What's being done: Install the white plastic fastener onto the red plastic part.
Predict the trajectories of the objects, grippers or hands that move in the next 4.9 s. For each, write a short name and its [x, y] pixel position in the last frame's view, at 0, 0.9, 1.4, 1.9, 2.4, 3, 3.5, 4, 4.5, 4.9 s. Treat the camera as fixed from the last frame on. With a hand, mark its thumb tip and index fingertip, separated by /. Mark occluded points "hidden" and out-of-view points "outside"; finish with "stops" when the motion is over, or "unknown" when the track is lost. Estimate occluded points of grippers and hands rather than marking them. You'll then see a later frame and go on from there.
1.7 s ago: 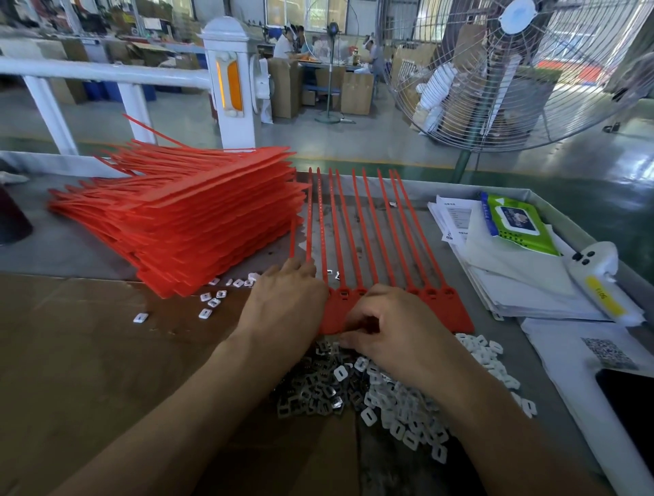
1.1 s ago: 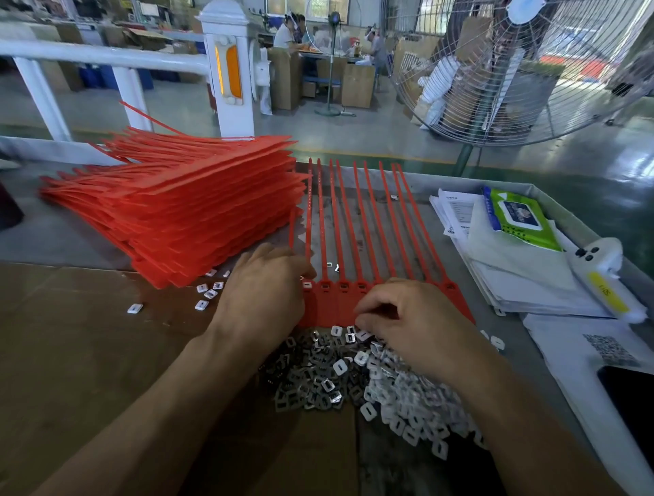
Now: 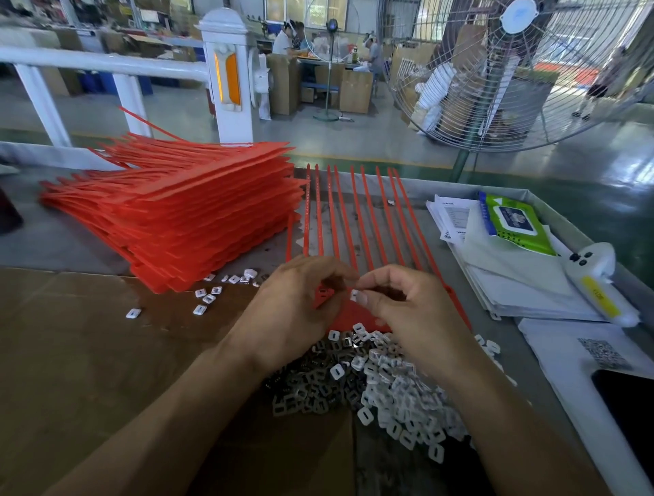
white plastic fastener: [355, 296] [315, 279] [322, 286] [322, 291] hidden hidden hidden hidden hidden hidden
left hand: [344, 294]/[357, 278] [326, 278]/[326, 273] [325, 281]/[322, 279] [318, 286]/[329, 275] [333, 300]/[333, 291] [322, 295]/[330, 293] [325, 288]/[327, 289] [327, 294]/[329, 286] [331, 294]/[334, 279] [332, 296]/[333, 279]
right hand: [352, 290]/[354, 285] [367, 286]/[360, 283] [368, 288]/[361, 286] [366, 291]/[358, 291] [362, 291]/[354, 291] [344, 316]/[360, 317] [338, 290]/[345, 292] [362, 277]/[352, 266] [362, 273]/[352, 262] [361, 272]/[353, 273]

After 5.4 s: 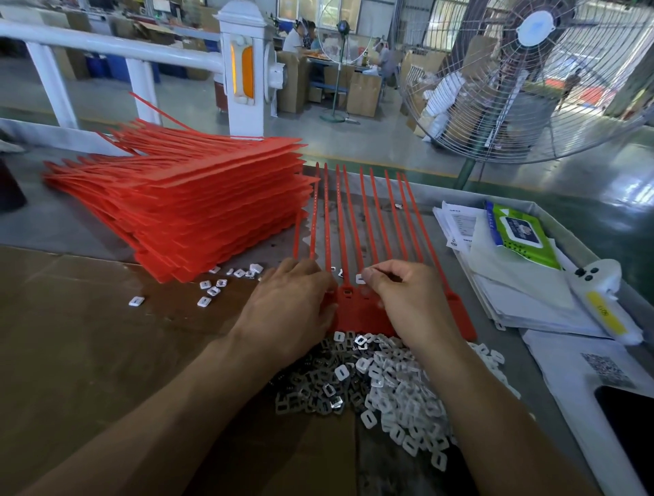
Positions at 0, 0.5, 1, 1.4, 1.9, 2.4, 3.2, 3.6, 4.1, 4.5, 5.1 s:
white plastic fastener: [360, 278] [345, 287] stops
white plastic fastener: [339, 335] [339, 335] [339, 335] [339, 335] [339, 335] [339, 335] [337, 337] [343, 326] [351, 311] [357, 299] [370, 287]
right hand: [366, 265]/[358, 276] [347, 276]/[347, 285] [348, 275]/[348, 282] [353, 280]/[346, 283] [362, 291]/[344, 283] [346, 290]/[339, 286] [333, 338]/[331, 330] [327, 340]/[329, 336] [328, 339]/[327, 334] [359, 293]/[354, 292] [371, 288]/[364, 276]

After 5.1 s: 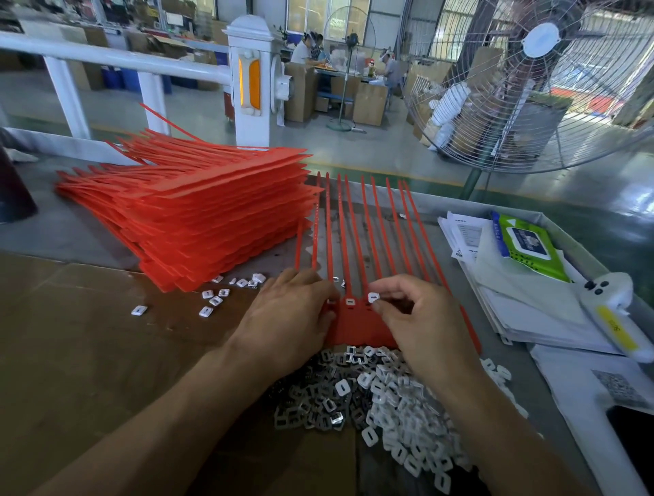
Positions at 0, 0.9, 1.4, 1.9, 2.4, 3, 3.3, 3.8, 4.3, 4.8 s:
white plastic fastener: hidden hidden hidden hidden hidden [368, 351] [365, 347] [389, 303] stops
right hand: [374, 299]/[367, 286] [370, 295]/[363, 286] [380, 302]/[368, 289] [384, 307]/[363, 295] [383, 311]/[361, 294] [368, 351]/[360, 344] [365, 344]/[360, 343] [392, 301]/[382, 292] stops

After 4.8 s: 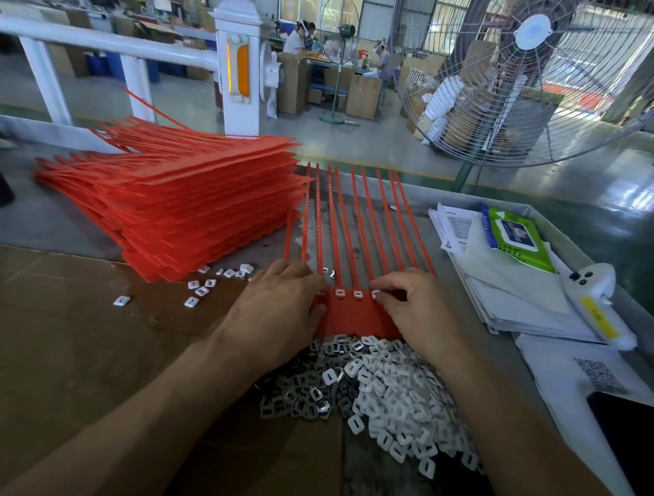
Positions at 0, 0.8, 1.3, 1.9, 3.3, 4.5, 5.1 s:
white plastic fastener: hidden hidden hidden hidden [379, 342] [388, 293] [394, 294]
right hand: [377, 289]/[368, 279] [387, 294]/[373, 284] [388, 296]/[371, 292] [383, 296]/[371, 277] [375, 343]/[381, 336] [388, 299]/[381, 285] [395, 292]/[387, 283]

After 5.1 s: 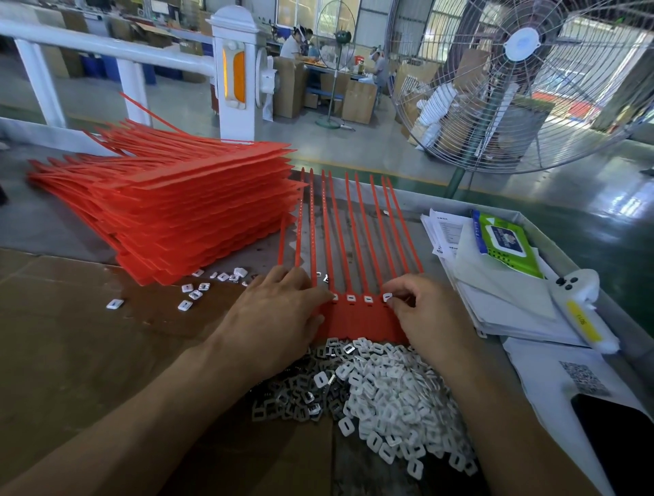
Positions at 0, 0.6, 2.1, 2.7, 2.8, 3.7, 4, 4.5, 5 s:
right hand: [388, 296]/[380, 287] [399, 293]/[386, 280] [400, 303]/[382, 301] [398, 307]/[380, 301] [394, 310]/[380, 297] [365, 318]/[367, 318] [375, 299]/[369, 294] [389, 284]/[383, 288] [396, 281]/[393, 270]

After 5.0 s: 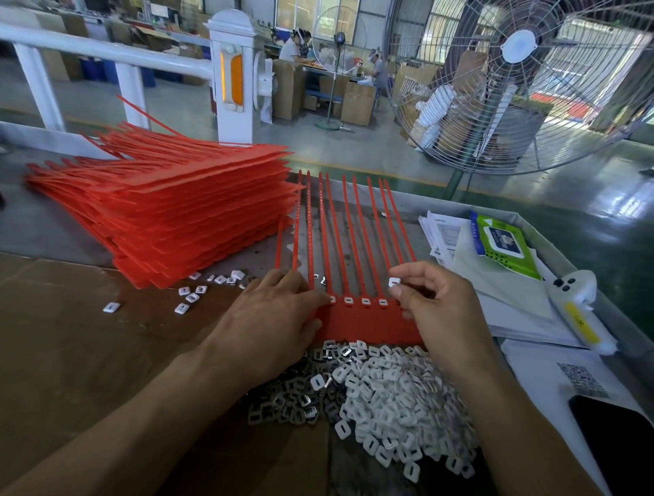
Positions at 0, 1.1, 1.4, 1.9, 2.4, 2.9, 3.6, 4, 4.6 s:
white plastic fastener: [394, 282] [405, 296] [401, 300] [400, 301] [401, 301] [399, 303] [398, 303] hidden hidden
right hand: [393, 284]/[390, 272] [408, 295]/[401, 284] [401, 298]/[398, 286] [407, 300]/[404, 281] [415, 298]/[404, 286] [412, 308]/[397, 299] [407, 305]/[395, 305] [405, 312]/[405, 327] [416, 310]/[398, 312]

